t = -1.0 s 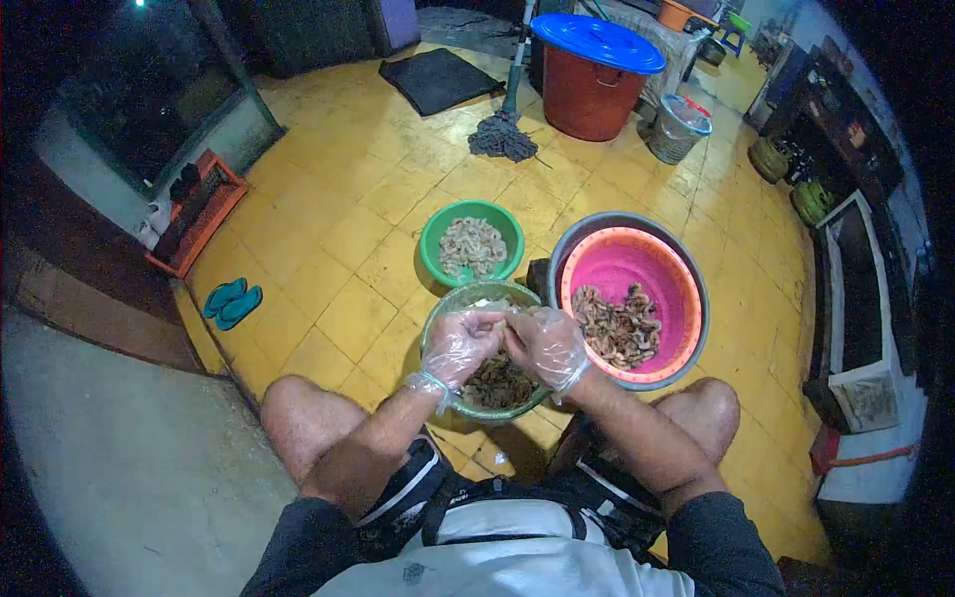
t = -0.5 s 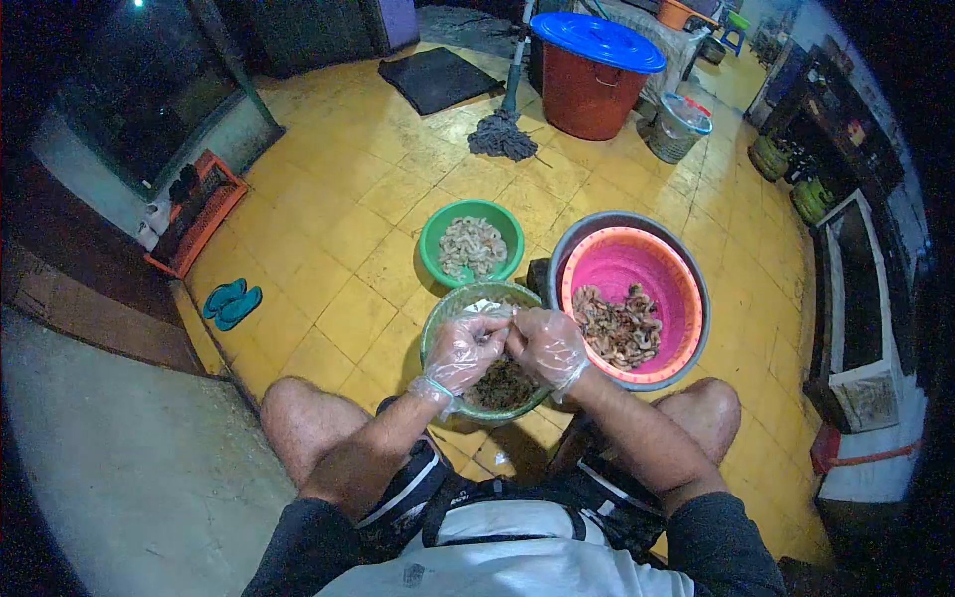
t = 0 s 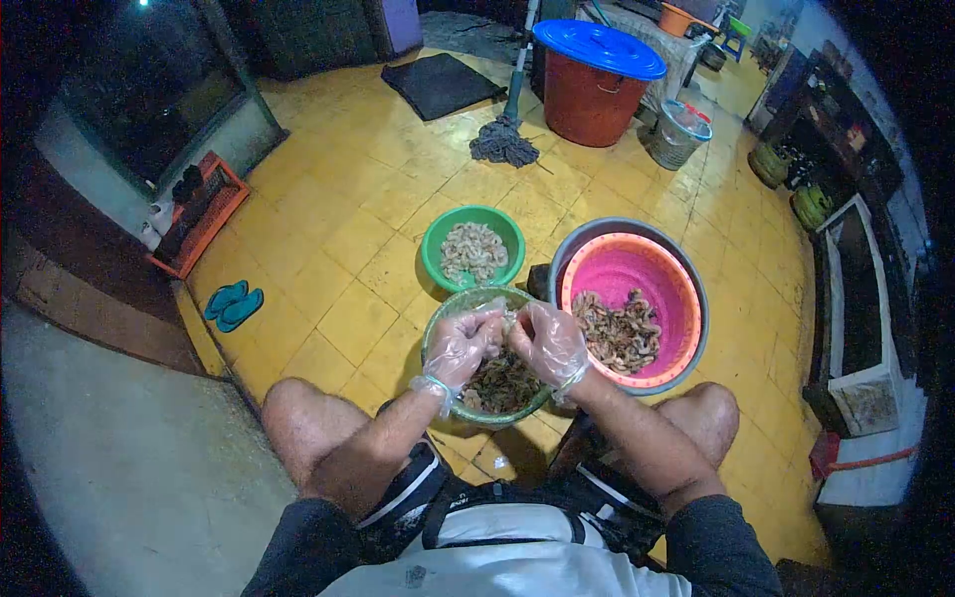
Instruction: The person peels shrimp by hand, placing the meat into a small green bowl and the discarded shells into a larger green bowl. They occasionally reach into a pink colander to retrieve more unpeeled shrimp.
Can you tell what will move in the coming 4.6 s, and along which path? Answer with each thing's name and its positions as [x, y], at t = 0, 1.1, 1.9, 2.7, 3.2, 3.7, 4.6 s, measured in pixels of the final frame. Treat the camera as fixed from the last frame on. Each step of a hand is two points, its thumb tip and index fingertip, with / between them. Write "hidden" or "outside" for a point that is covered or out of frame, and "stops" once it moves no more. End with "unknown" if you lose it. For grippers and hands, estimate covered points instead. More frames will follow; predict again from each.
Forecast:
raw shrimp: hidden hidden hidden hidden [641, 296] [541, 317] [514, 320]
left hand: [502, 330]/[501, 317] [502, 339]/[499, 332] [496, 327]/[489, 317] [491, 270]/[485, 264] [541, 288]/[540, 275] [534, 325]/[521, 317] [510, 318]/[505, 309]
right hand: [514, 328]/[525, 326] [510, 346]/[514, 342] [508, 334]/[506, 321] [648, 321]/[645, 316] [642, 308]/[643, 303] [559, 327]/[562, 321] [524, 328]/[533, 331]

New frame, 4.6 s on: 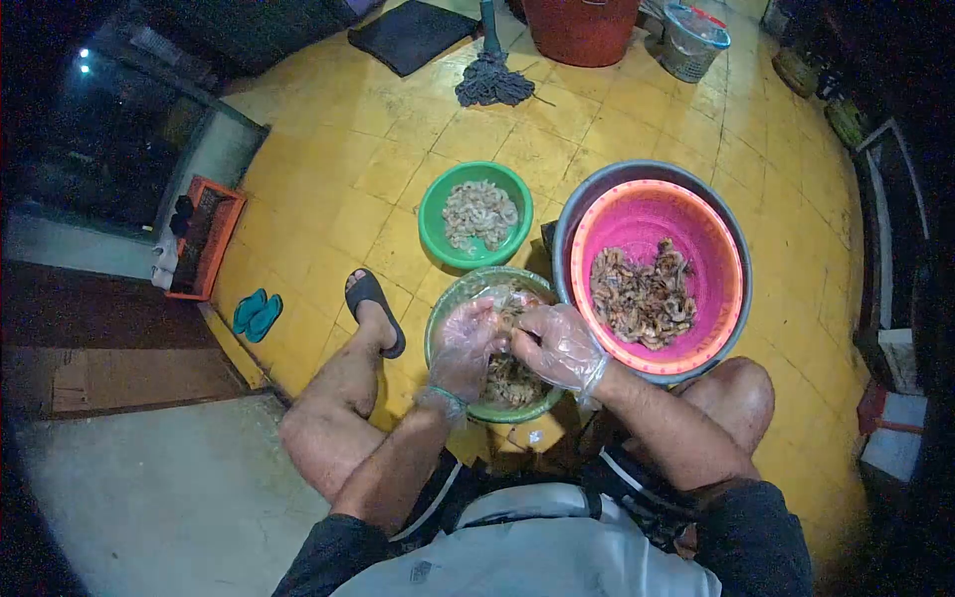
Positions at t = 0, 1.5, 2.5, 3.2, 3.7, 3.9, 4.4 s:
raw shrimp: [506, 328] [494, 327] [497, 331] [491, 351] [484, 341] [471, 304] hidden
left hand: [500, 326]/[496, 313] [482, 329]/[479, 319] [488, 337]/[491, 337] [471, 346]/[462, 352] [473, 337]/[469, 340] [466, 309]/[465, 309] [427, 285]/[415, 261]
right hand: [516, 340]/[529, 338] [525, 338]/[516, 326] [509, 345]/[513, 342] [520, 347]/[524, 342] [482, 345]/[488, 334] [468, 316]/[482, 315] [558, 218]/[563, 220]

